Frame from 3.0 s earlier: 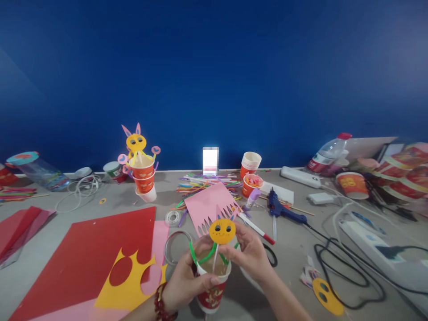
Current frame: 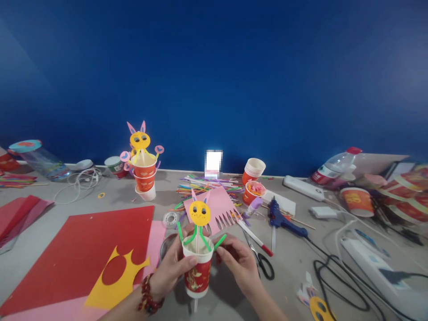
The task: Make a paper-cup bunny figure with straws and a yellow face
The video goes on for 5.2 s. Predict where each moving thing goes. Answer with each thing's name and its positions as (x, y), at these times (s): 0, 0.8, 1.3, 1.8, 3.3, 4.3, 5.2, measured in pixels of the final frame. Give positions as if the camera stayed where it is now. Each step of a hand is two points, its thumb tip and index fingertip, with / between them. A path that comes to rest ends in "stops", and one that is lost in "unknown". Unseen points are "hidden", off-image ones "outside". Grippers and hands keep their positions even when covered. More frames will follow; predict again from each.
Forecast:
paper-cup bunny with green straw arms: (198, 263) (198, 272) (198, 276) (198, 277) (205, 246) (203, 247) (202, 245)
left hand: (195, 256)/(198, 225) (196, 260)/(202, 229) (196, 268)/(204, 231) (195, 271)/(203, 231) (202, 263)/(205, 253) (200, 263)/(208, 264) (201, 263)/(212, 261)
right hand: (218, 249)/(216, 248) (217, 259)/(213, 258) (220, 270)/(217, 268) (219, 272)/(215, 265) (219, 260)/(216, 258) (214, 267)/(211, 262) (213, 266)/(212, 263)

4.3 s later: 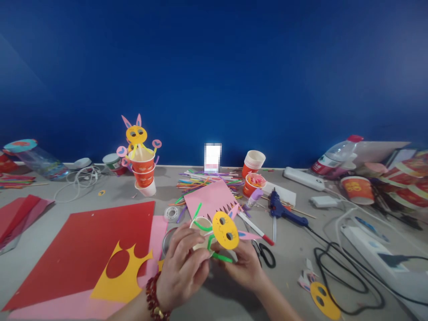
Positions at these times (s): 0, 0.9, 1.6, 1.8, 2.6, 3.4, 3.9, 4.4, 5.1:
paper-cup bunny with green straw arms: (204, 239) (203, 236) (203, 236) (203, 236) (203, 239) (200, 244) (201, 246) (201, 245) (182, 233)
left hand: (201, 254)/(210, 255) (203, 254)/(213, 251) (202, 254)/(213, 252) (203, 253)/(213, 251) (202, 253)/(206, 241) (200, 240)/(199, 214) (205, 251)/(194, 220) (206, 252)/(195, 220) (187, 235)/(174, 209)
right hand: (215, 258)/(212, 253) (215, 256)/(213, 253) (215, 256)/(213, 254) (215, 255)/(214, 254) (215, 254)/(213, 253) (221, 241)/(215, 238) (220, 242)/(214, 230) (221, 241)/(215, 229) (227, 231)/(223, 223)

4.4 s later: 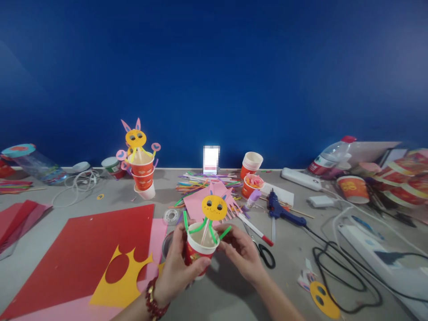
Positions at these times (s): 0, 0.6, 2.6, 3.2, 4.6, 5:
paper-cup bunny with green straw arms: (201, 247) (182, 235) (147, 236) stops
pink paper sheet with ear-shaped cutouts: (201, 202) (201, 202) (201, 202) (201, 202) (223, 271) (221, 279)
left hand: (206, 254)/(194, 222) (187, 237)/(173, 212) (138, 234)/(133, 217) (142, 274)/(139, 243) (186, 272)/(194, 264) (195, 299)/(202, 298)
right hand: (221, 243)/(214, 231) (227, 233)/(222, 225) (226, 291)/(224, 299) (209, 292)/(207, 298) (255, 271)/(252, 270) (248, 285)/(247, 292)

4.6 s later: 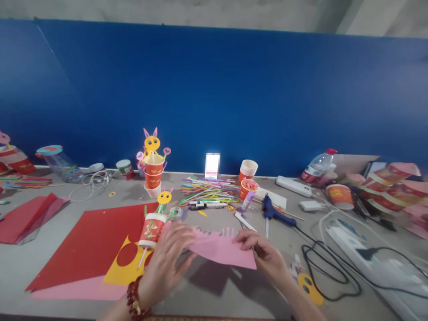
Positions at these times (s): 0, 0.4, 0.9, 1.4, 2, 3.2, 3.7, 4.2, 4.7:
pink paper sheet with ear-shaped cutouts: (221, 249) (218, 262) (223, 271) (221, 271) (221, 263) stops
left hand: (190, 251)/(197, 243) (196, 280)/(202, 280) (198, 278)/(206, 277) (196, 289)/(205, 283) (195, 277)/(193, 286) (198, 271)/(193, 280) (202, 281)/(208, 268) outside/(230, 289) outside/(229, 287)
right hand: (246, 251)/(245, 252) (241, 266)/(241, 274) (248, 266)/(241, 267) (251, 297)/(240, 270) (248, 284)/(245, 290) (247, 282)/(246, 285) (247, 283)/(244, 278) stops

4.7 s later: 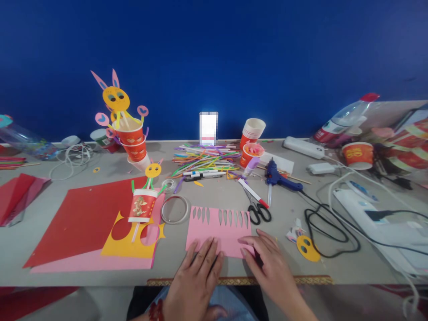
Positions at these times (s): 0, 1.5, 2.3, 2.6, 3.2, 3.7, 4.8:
pink paper sheet with ear-shaped cutouts: (219, 232) (220, 231) (218, 221) (216, 211) (218, 207) stops
left hand: (225, 306)/(226, 252) (220, 293)/(222, 249) (201, 284)/(197, 235) (204, 274)/(199, 228) (193, 259)/(194, 229) (198, 266)/(195, 230) (181, 219)/(195, 212)
right hand: (246, 249)/(241, 244) (236, 277)/(225, 254) (253, 256)/(248, 234) (223, 232)/(217, 215) (206, 239)/(200, 223) (240, 238)/(233, 221) (203, 219)/(195, 222)

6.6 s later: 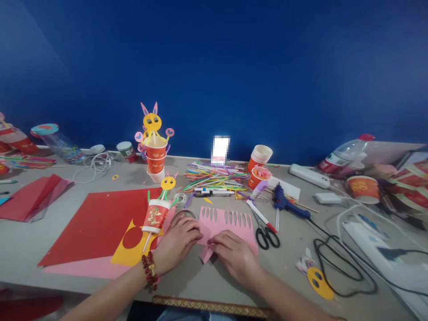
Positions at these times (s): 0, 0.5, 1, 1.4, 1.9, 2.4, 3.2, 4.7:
left hand: (199, 238)/(205, 240) (203, 234)/(207, 236) (215, 239)/(218, 236) (213, 239)/(218, 236) (215, 238)/(220, 235) (219, 239)/(228, 236) (225, 246)/(237, 242) (230, 251)/(244, 244)
right hand: (215, 250)/(207, 250) (223, 252)/(213, 252) (224, 252)/(218, 258) (230, 253)/(221, 254) (238, 257)/(226, 254) (245, 260)/(232, 257) (246, 267)/(237, 267) (265, 277)/(251, 275)

